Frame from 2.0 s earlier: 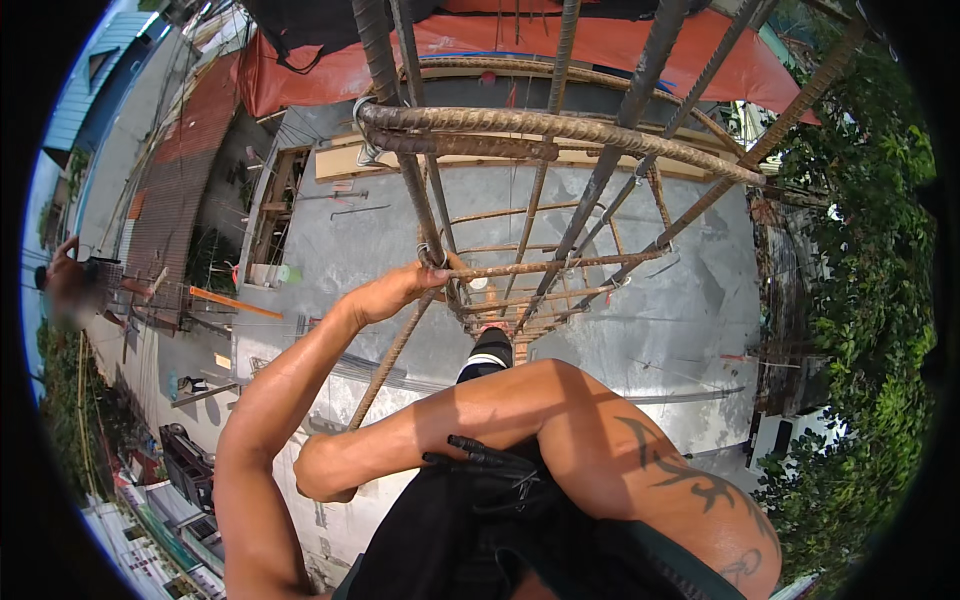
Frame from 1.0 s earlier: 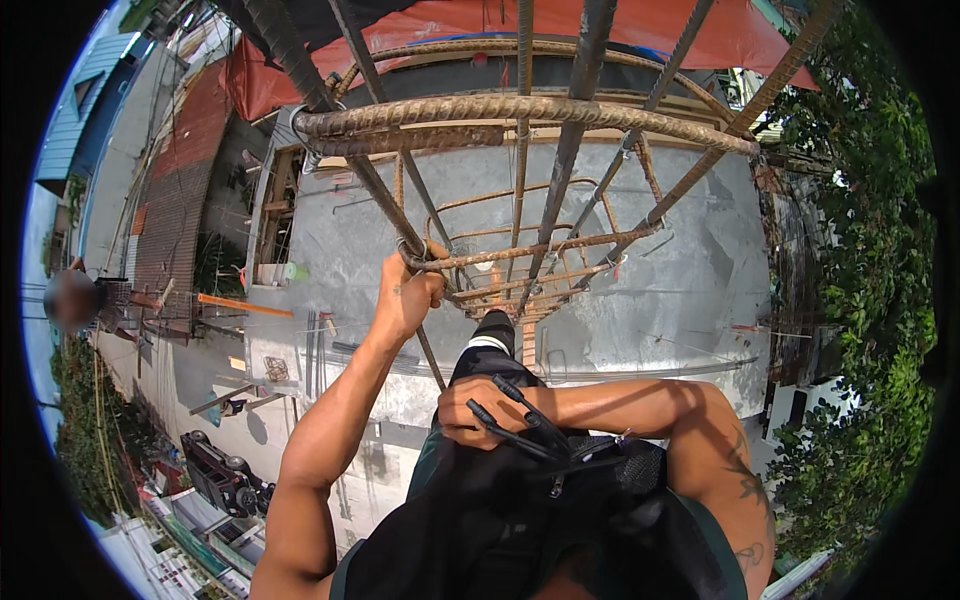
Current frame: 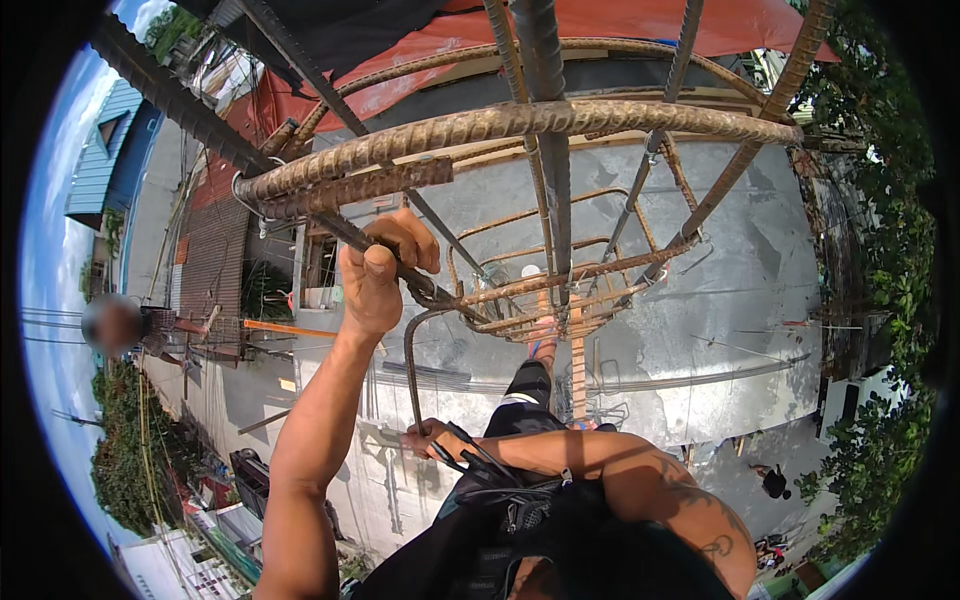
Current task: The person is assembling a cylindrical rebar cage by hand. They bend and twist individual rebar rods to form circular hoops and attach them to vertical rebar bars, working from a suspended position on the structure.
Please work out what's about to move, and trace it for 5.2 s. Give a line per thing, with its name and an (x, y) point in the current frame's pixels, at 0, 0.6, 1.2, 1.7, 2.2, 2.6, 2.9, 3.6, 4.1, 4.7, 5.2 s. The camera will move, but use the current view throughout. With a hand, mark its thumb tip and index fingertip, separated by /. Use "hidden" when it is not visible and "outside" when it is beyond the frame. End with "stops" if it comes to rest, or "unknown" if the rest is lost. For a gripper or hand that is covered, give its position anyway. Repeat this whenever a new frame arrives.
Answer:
bent rebar tying hook: (413, 378) (473, 361) (513, 378) (548, 363) (527, 391) (535, 393) (533, 404) (510, 380) (519, 398) (461, 400) (452, 397)
left hand: (367, 262)/(406, 264) (379, 276)/(419, 287) (382, 278)/(425, 283) (394, 264)/(423, 284) (386, 263)/(418, 285) (387, 251)/(419, 280) (394, 255)/(419, 275) (401, 252)/(424, 280) (401, 261)/(426, 283) (398, 258)/(422, 284) (390, 265)/(422, 286)
right hand: (399, 438)/(417, 449) (501, 418)/(508, 423) (561, 430)/(573, 461) (576, 425)/(603, 431) (571, 481)/(542, 461) (546, 468)/(547, 456) (558, 512)/(558, 493) (517, 439)/(522, 440) (567, 480)/(560, 477) (483, 465)/(489, 456) (496, 480)/(503, 476)

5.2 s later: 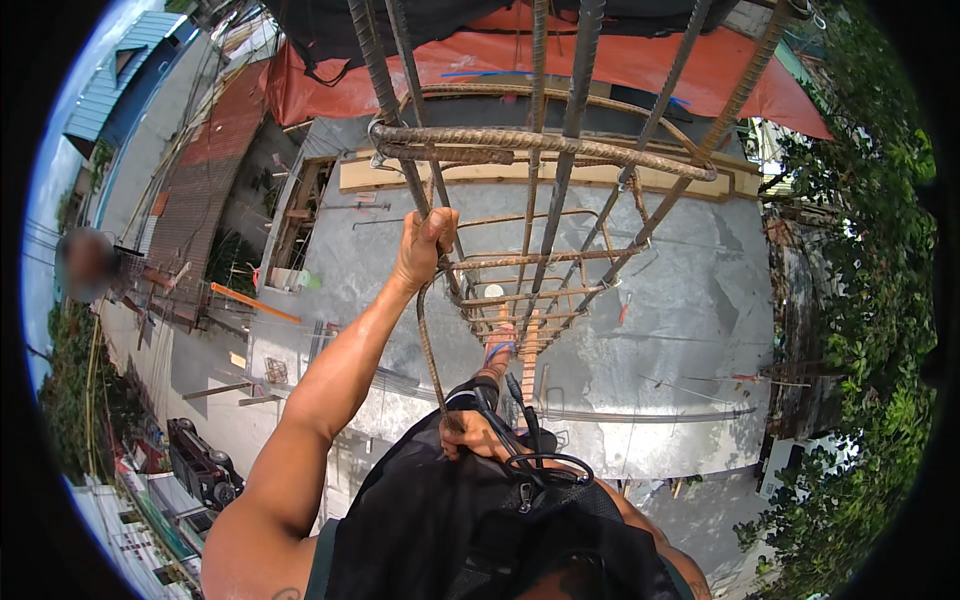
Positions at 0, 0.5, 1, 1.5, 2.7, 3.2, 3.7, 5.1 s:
bent rebar tying hook: (429, 357) (469, 335) (455, 353) (496, 339) (563, 177) (621, 192) (621, 184) (614, 174)
left hand: (432, 218)/(438, 247) (430, 216)/(438, 247) (434, 212)/(437, 243) (429, 212)/(436, 242) (501, 276)/(494, 273) (536, 307)/(526, 306) (524, 307)/(513, 309) (409, 309)/(408, 329)
right hand: (458, 436)/(462, 436) (483, 383)/(495, 386) (465, 431)/(472, 420) (527, 398)/(536, 388) (546, 257)/(555, 267) (543, 246)/(550, 254) (540, 243)/(550, 252) (557, 251)/(566, 259)

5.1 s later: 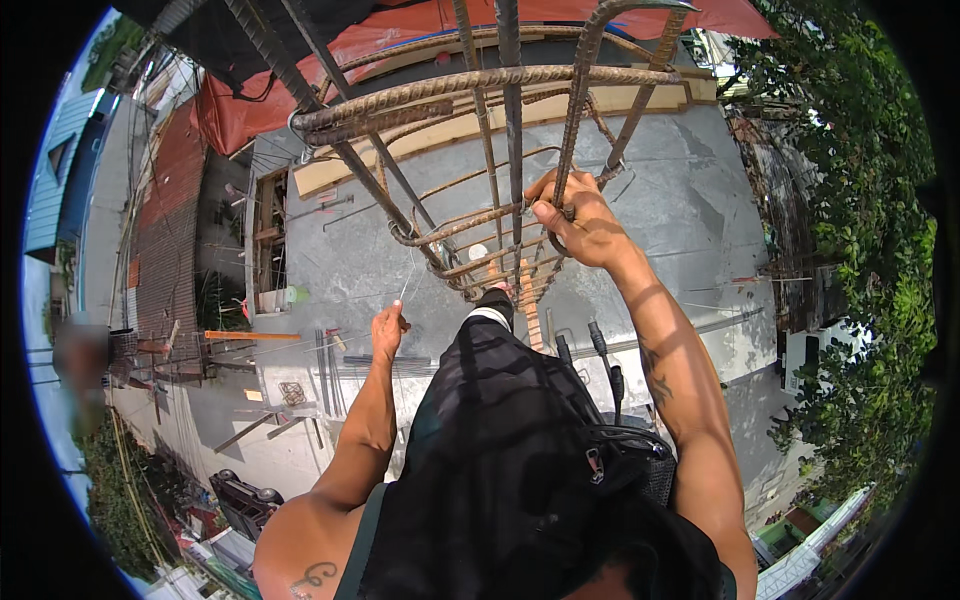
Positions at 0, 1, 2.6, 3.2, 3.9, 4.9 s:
bent rebar tying hook: (574, 112) (560, 108) (692, 237) (665, 257) (742, 209) (591, 220)
short silver tie wire: (403, 291) (495, 365) (599, 315) (608, 257) (623, 292) (434, 179)
left hand: (397, 302)/(403, 321) (480, 311)/(462, 330) (577, 311)/(575, 299) (616, 341)/(639, 332) (585, 306)/(590, 318) (420, 188)/(437, 170)
right hand: (533, 209)/(545, 213) (546, 206)/(552, 204) (637, 315)/(613, 325) (664, 360)/(636, 374) (678, 300)/(654, 302) (637, 319)/(637, 301)

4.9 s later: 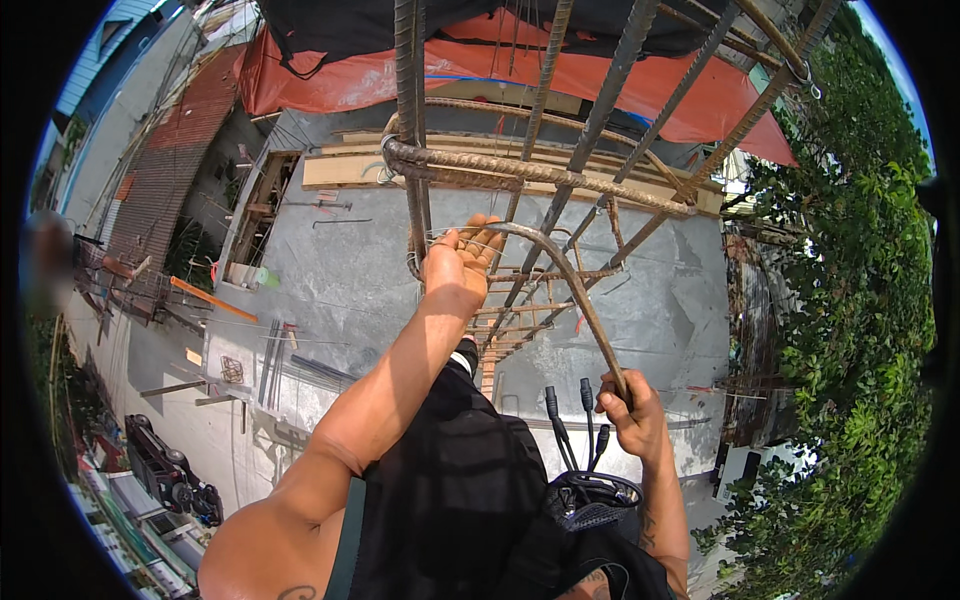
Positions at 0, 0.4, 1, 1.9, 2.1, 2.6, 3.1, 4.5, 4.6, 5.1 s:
bent rebar tying hook: (585, 304) (557, 294) (543, 272) (536, 222) (548, 213) (553, 225) (552, 221) (525, 282) (526, 283) (529, 266)
short silver tie wire: (462, 228) (444, 220) hidden hidden hidden (481, 229) (479, 214) hidden hidden hidden
left hand: (447, 231)/(467, 222) (427, 222)/(445, 226) (420, 212)/(440, 216) (425, 215)/(448, 221) (426, 215)/(444, 216) (439, 212)/(453, 207) (456, 192)/(456, 184) (447, 208)/(457, 209) (451, 208)/(460, 205) (473, 273)/(491, 272)
right hand: (601, 396)/(605, 381) (580, 381)/(580, 366) (561, 363)/(565, 349) (586, 275)/(589, 254) (587, 261)/(599, 248) (577, 286)/(592, 284) (580, 283)/(594, 284) (579, 317)/(588, 314) (582, 318)/(597, 309) (605, 301)/(619, 289)

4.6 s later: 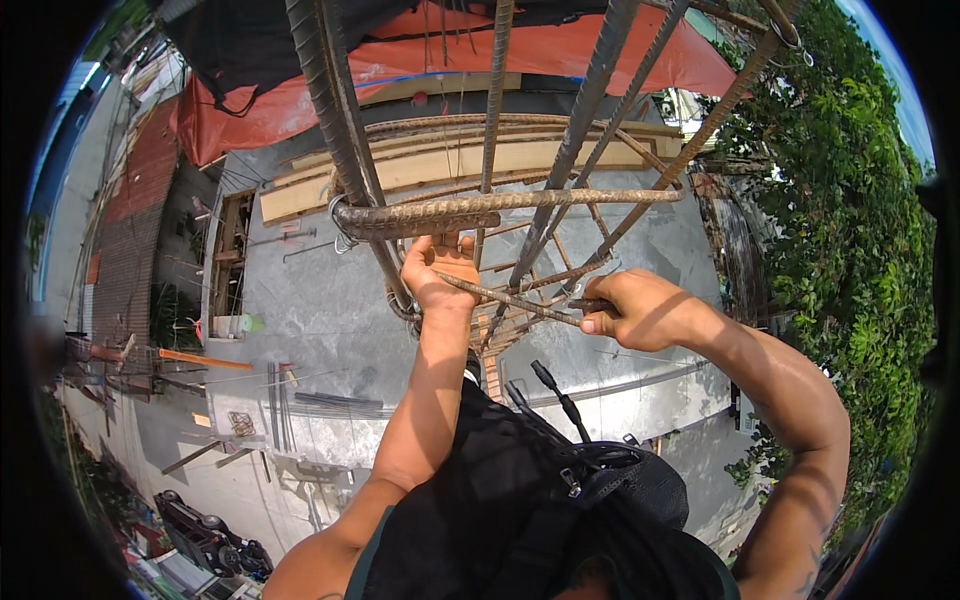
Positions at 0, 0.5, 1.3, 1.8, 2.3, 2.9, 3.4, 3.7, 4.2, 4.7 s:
bent rebar tying hook: (518, 303) (516, 287) (499, 288) (501, 288) (499, 283) (509, 287) (507, 287) (500, 285) (499, 282) (492, 278)
rusty rectangular rebar hoop: (507, 201) (507, 201) (507, 201) (507, 201) (507, 201) (507, 201) (523, 206) (534, 188) stops
left hand: (418, 236)/(427, 231) (460, 308)/(478, 299) (416, 218)/(411, 211) (399, 206)/(394, 201) (404, 184)/(389, 204) (361, 147)/(397, 119) (405, 152)/(412, 121) (402, 129)/(415, 88) (396, 203)/(390, 167) (398, 205)/(395, 193)
right hand: (584, 328)/(596, 313) (604, 306)/(616, 289) (604, 332)/(587, 311) (575, 370)/(564, 335) (570, 362)/(560, 340) (573, 360)/(565, 335) (577, 363)/(564, 330) (575, 360)/(564, 331) (577, 369)/(571, 340) (581, 367)/(565, 330)

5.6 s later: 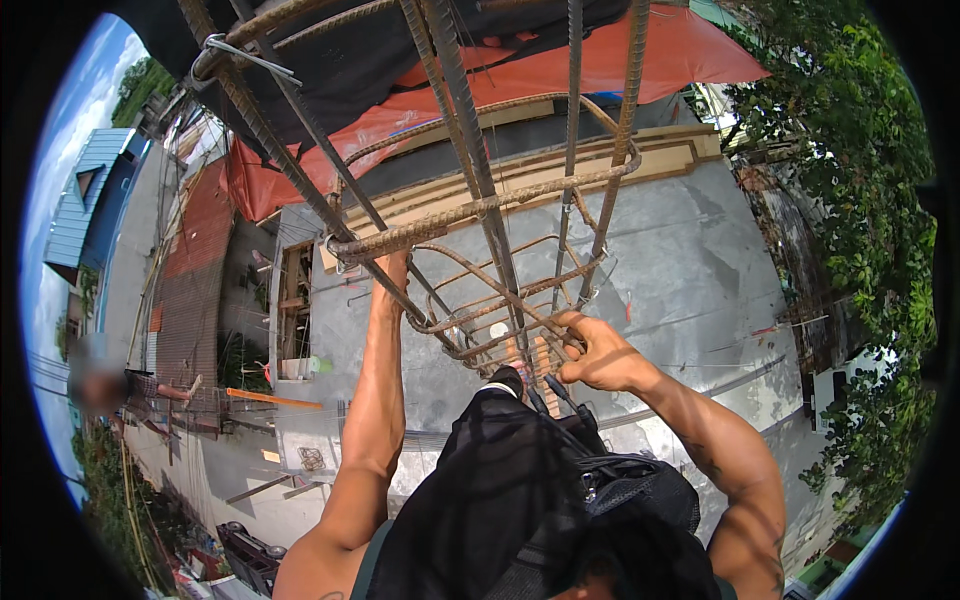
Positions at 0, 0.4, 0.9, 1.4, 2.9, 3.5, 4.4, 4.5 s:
bent rebar tying hook: (506, 294) (505, 293) (503, 291) (504, 281) (504, 271) (483, 255) (466, 310) (472, 334)
left hand: (403, 236)/(407, 241) (419, 245)/(415, 248) (424, 246)/(420, 256) (419, 252)/(419, 254) (308, 18)/(318, 19) (301, 13)/(310, 19) (308, 26)/(316, 23) (306, 27)/(315, 18)
right hand: (561, 369)/(557, 328) (551, 377)/(556, 322) (561, 371)/(539, 332) (558, 369)/(543, 335) (582, 328)/(558, 290) (574, 307)/(533, 263) (529, 361)/(523, 311) (515, 379)/(518, 360)

